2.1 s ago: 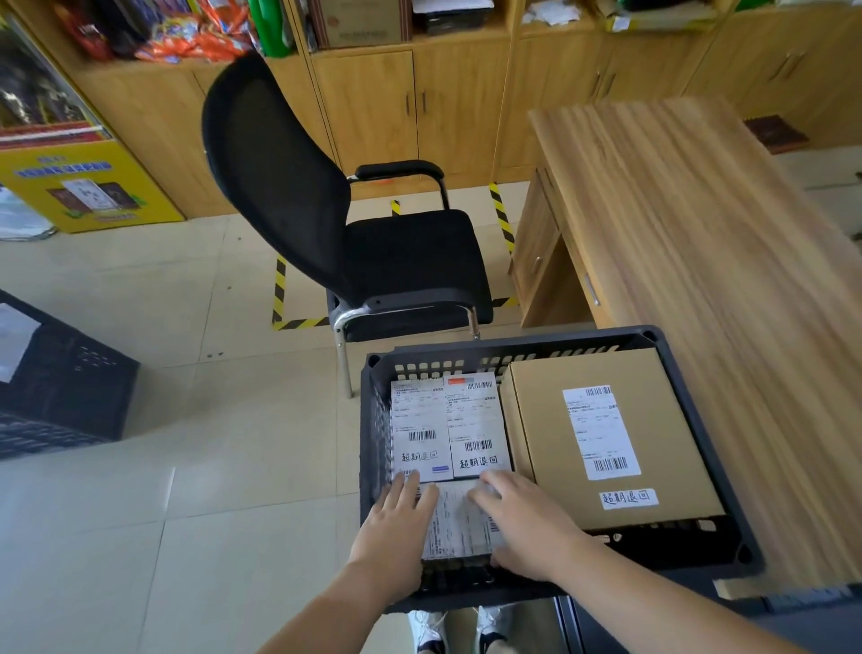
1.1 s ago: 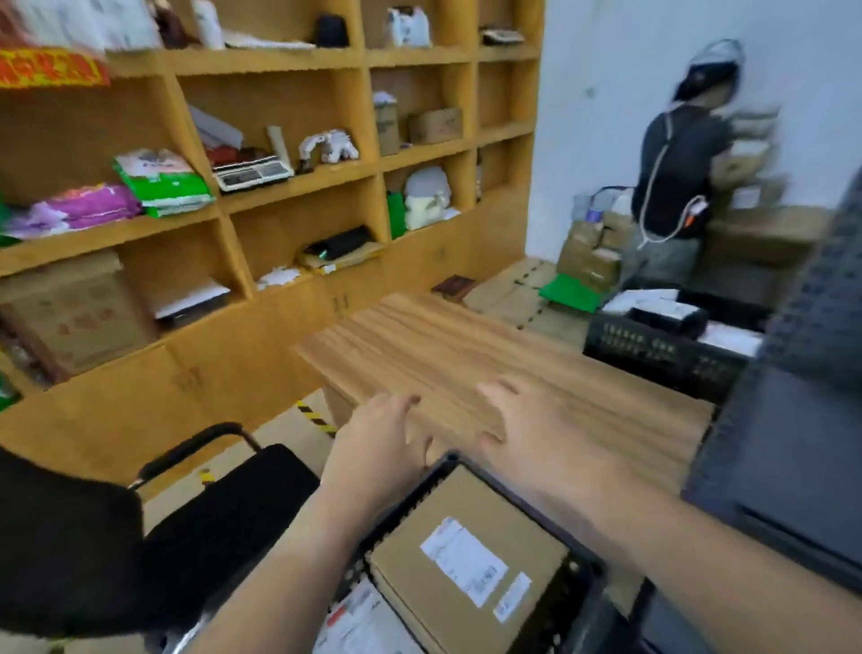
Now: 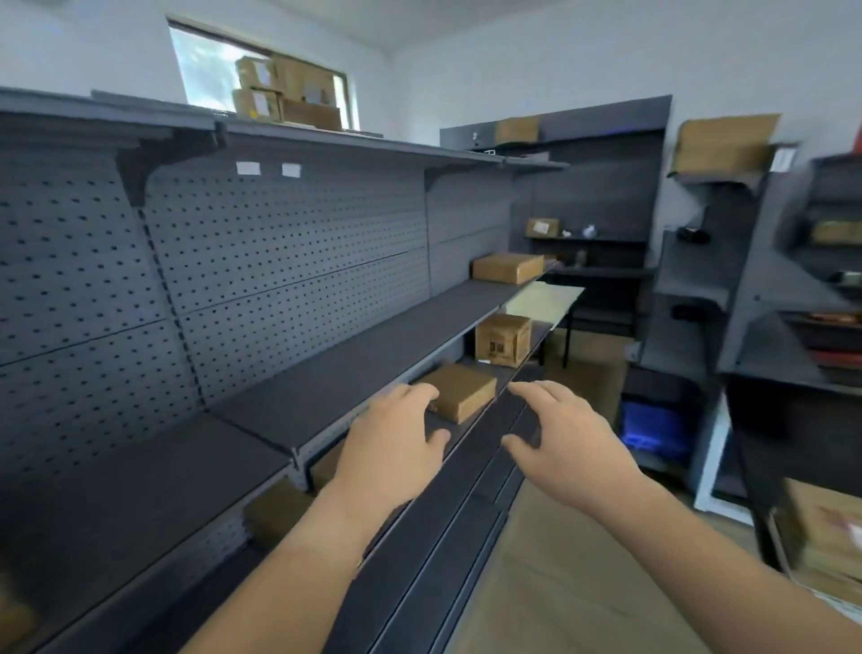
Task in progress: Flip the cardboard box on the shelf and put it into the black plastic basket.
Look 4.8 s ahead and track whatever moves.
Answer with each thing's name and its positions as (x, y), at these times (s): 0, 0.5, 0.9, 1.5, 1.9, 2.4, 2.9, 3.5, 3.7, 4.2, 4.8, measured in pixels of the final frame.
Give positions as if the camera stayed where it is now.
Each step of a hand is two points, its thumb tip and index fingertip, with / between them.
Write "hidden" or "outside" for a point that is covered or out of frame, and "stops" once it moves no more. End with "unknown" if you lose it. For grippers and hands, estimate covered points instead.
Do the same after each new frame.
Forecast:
left hand: (449, 422)/(440, 384) (571, 344)/(567, 321) (606, 305)/(606, 289) (617, 277)/(614, 268) (610, 263)/(605, 256) (564, 262)/(557, 256) (532, 262)/(521, 253) (523, 264)/(515, 256) (527, 246)/(517, 239) (527, 229)/(515, 222) (520, 230)/(508, 225)
right hand: (503, 431)/(507, 378) (617, 354)/(626, 326) (647, 310)/(659, 291) (646, 276)/(650, 264) (629, 264)/(631, 254) (571, 260)/(566, 251) (542, 261)/(533, 251) (540, 259)/(532, 244) (541, 243)/(536, 232) (536, 234)/(533, 220) (536, 228)/(534, 213)

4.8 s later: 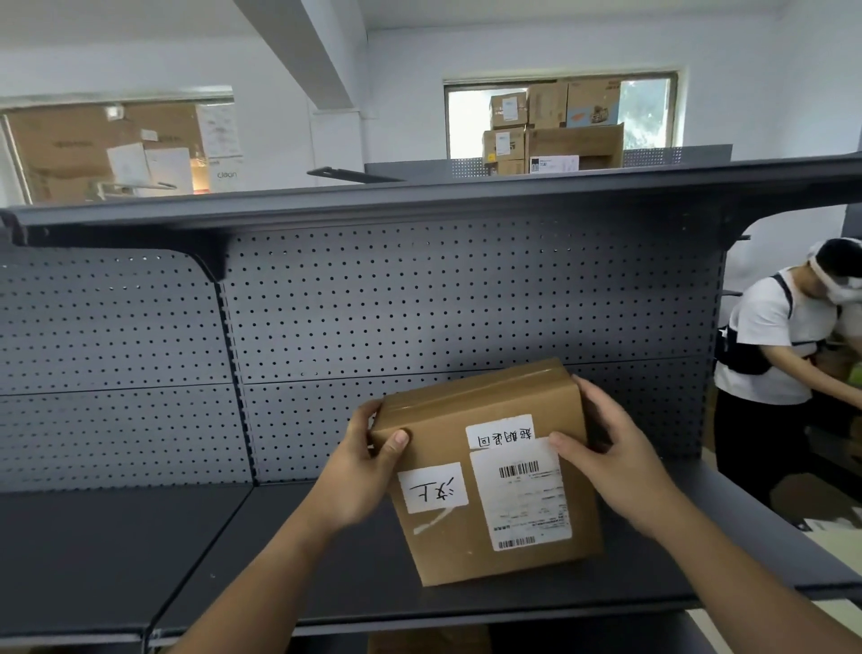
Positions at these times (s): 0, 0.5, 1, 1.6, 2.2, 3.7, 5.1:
large flat cardboard box with three white labels: (488, 472) (475, 468) (448, 483) (489, 486) (452, 471) (465, 503) (460, 451)
left hand: (402, 430)/(385, 399) (461, 405)/(448, 330) (389, 442)/(367, 371) (430, 428)/(424, 360) (398, 428)/(399, 379) (390, 481)/(385, 470) (334, 465)/(339, 418)
right hand: (551, 438)/(569, 377) (491, 414)/(498, 336) (526, 477)/(557, 394) (544, 452)/(562, 370) (533, 440)/(566, 365) (520, 486)/(521, 472) (571, 467)/(551, 423)

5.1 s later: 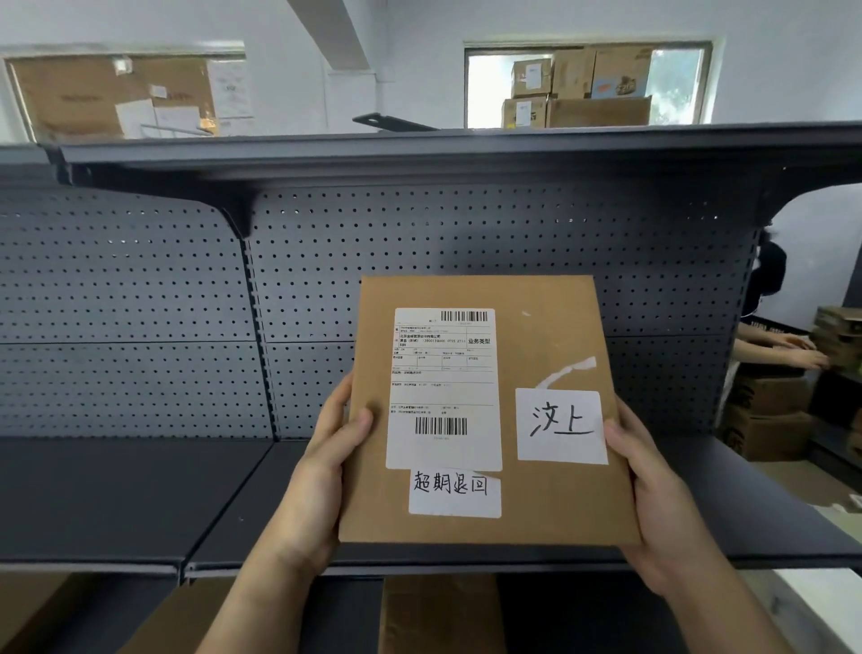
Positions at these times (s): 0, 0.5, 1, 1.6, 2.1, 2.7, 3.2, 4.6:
large flat cardboard box with three white labels: (485, 411) (482, 428) (19, 584) outside outside hidden outside outside
left hand: (374, 411)/(375, 370) (379, 445)/(364, 401) outside unknown
right hand: (605, 423)/(584, 383) (606, 426)/(580, 389) (203, 494)/(178, 464) outside outside outside outside outside

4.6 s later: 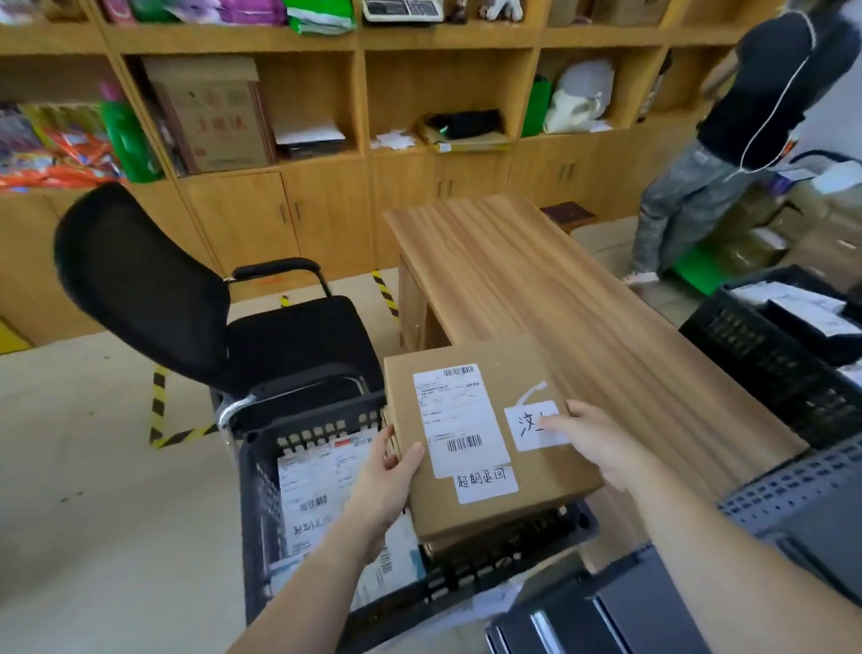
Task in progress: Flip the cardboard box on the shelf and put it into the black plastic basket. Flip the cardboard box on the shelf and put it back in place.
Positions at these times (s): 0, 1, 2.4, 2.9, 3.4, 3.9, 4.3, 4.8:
large flat cardboard box with three white labels: (485, 438) (478, 454) (476, 453) (472, 449) (472, 449) hidden hidden hidden
left hand: (419, 441)/(398, 422) (431, 459)/(395, 435) (483, 449)/(471, 399) (540, 506)/(546, 447) outside unknown
right hand: (539, 420)/(538, 421) (537, 427)/(548, 404) (492, 441)/(494, 408) (570, 518)/(594, 470) outside unknown

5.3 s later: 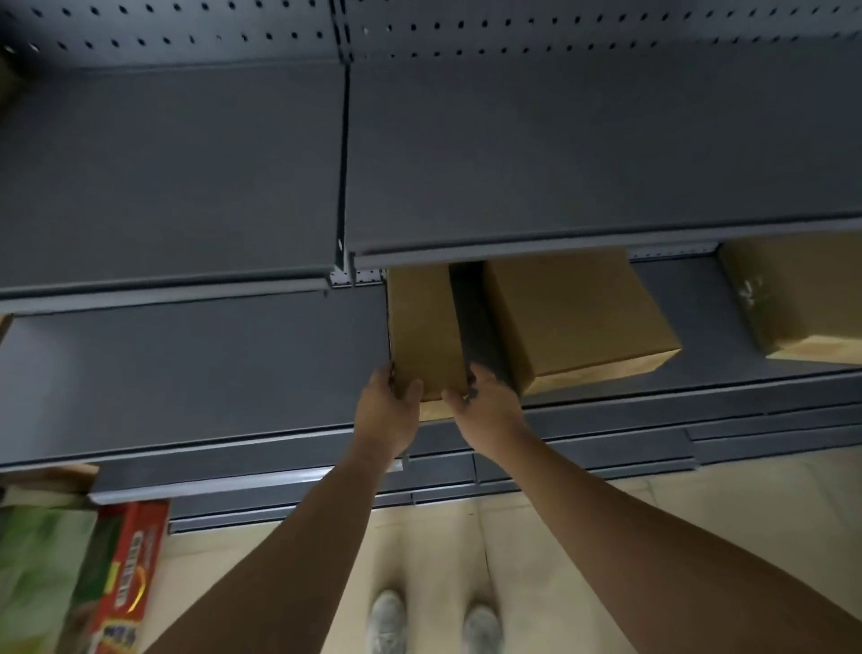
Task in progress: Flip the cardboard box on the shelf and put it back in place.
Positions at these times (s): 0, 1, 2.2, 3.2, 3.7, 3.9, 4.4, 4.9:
long narrow cardboard box: (426, 337) (438, 421) (457, 481) (469, 494) (471, 500) (469, 504) (452, 500) (343, 403)
left hand: (415, 379)/(399, 366) (432, 487)/(403, 448) (480, 603)/(414, 514) (480, 591)/(432, 510) (447, 644)/(415, 529) (430, 615)/(410, 530) (417, 598)/(392, 526) (302, 428)/(317, 408)
right hand: (444, 387)/(455, 373) (468, 477)/(476, 443) (490, 566)/(508, 513) (502, 561)/(519, 512) (509, 585)/(511, 501) (518, 596)/(513, 505) (493, 585)/(491, 502) (364, 413)/(358, 403)

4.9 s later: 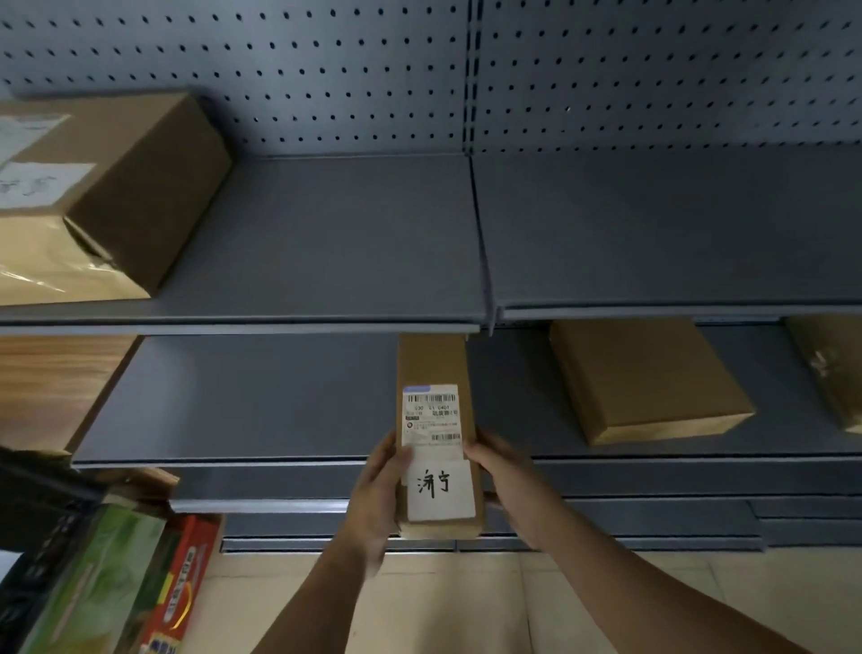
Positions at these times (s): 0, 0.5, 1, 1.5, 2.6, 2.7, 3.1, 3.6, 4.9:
long narrow cardboard box: (438, 434) (413, 397) stops
square cardboard box: (646, 379) (646, 379) (646, 379) (646, 379) (655, 382) (643, 383) (642, 390) (689, 415) (675, 410)
left hand: (408, 452)/(417, 435) (387, 390)/(402, 387) (390, 433)/(376, 415) (472, 548)/(477, 510) (658, 444)/(613, 414) (642, 437)/(595, 407) (643, 452)/(603, 422) (693, 487)/(658, 430) (650, 400)/(635, 371)
right hand: (462, 444)/(454, 435) (432, 383)/(428, 387) (443, 430)/(451, 408) (523, 548)/(531, 490) (765, 425)/(777, 388) (745, 420)/(765, 388) (742, 445)/(748, 411) (800, 481)/(807, 434) (787, 389)/(781, 376)

